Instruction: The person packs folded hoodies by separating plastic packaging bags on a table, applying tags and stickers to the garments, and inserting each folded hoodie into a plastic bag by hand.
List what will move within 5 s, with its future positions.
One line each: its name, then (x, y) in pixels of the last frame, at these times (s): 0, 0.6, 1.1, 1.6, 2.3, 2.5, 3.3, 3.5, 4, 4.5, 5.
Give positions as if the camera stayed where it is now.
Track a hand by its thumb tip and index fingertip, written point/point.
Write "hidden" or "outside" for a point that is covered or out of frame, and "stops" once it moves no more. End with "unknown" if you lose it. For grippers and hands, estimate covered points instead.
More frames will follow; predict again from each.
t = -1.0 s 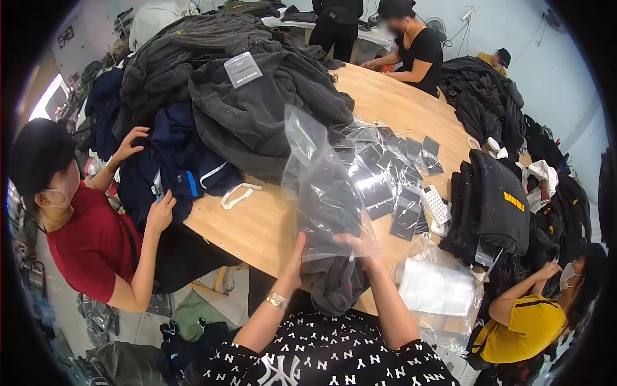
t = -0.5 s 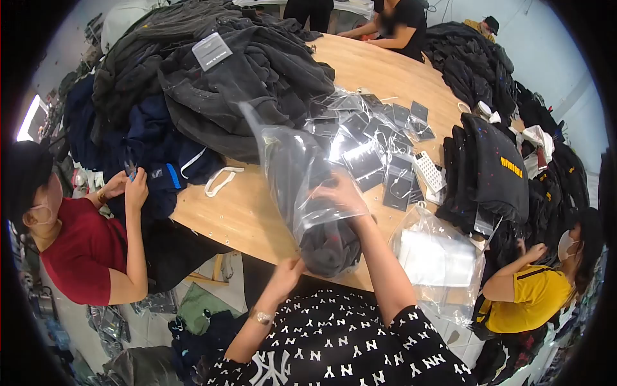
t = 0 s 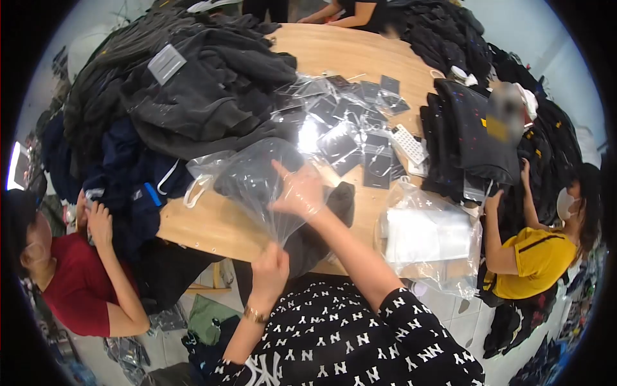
folded dark gray hoodie: (284, 201) (276, 202) (267, 208) (264, 210) (242, 211) (236, 211) (244, 216) (237, 220) (241, 209) (236, 214) (234, 222)
clear plastic bag: (258, 183) (269, 194) (261, 202) (248, 205) (232, 216) (229, 215) (237, 222) (235, 221) (239, 210) (233, 214) (235, 224)
left hand: (287, 252)/(280, 257) (295, 228)/(292, 215) (311, 245)/(315, 237) (290, 289)/(285, 289) (308, 247)/(310, 230) (298, 228)/(297, 211) (305, 283)/(295, 282) (276, 278)/(268, 284) (288, 263)/(293, 255) (262, 269)/(258, 274) (234, 251)/(231, 257)
right hand: (272, 209)/(276, 164) (254, 224)/(255, 182) (254, 230)/(249, 191) (253, 226)/(250, 182) (235, 233)/(230, 191) (234, 230)/(224, 189) (240, 228)/(227, 189) (246, 243)/(226, 208) (230, 235)/(221, 202) (219, 220)/(218, 194) (230, 241)/(220, 220)

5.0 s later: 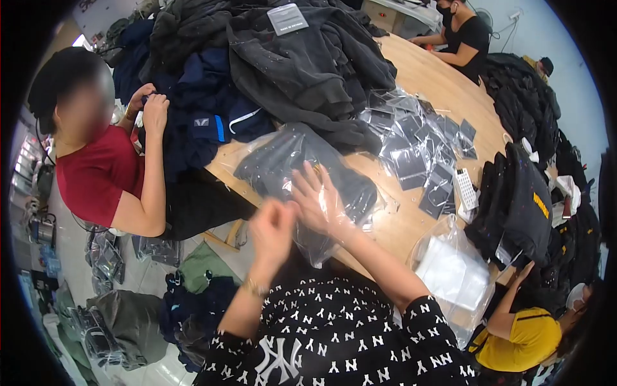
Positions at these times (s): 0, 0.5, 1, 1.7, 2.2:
folded dark gray hoodie: (304, 185) (311, 187) (315, 195) (300, 187) (304, 183)
clear plastic bag: (304, 188) (311, 187) (315, 195) (300, 185) (301, 182)
left hand: (299, 211)/(291, 215) (278, 169)/(262, 161) (324, 134)/(300, 132) (363, 229)/(349, 215) (364, 241)/(358, 233)
right hand: (291, 201)/(291, 178) (346, 179)/(344, 165) (355, 187)/(361, 182) (308, 233)/(317, 191) (299, 201)/(290, 177)

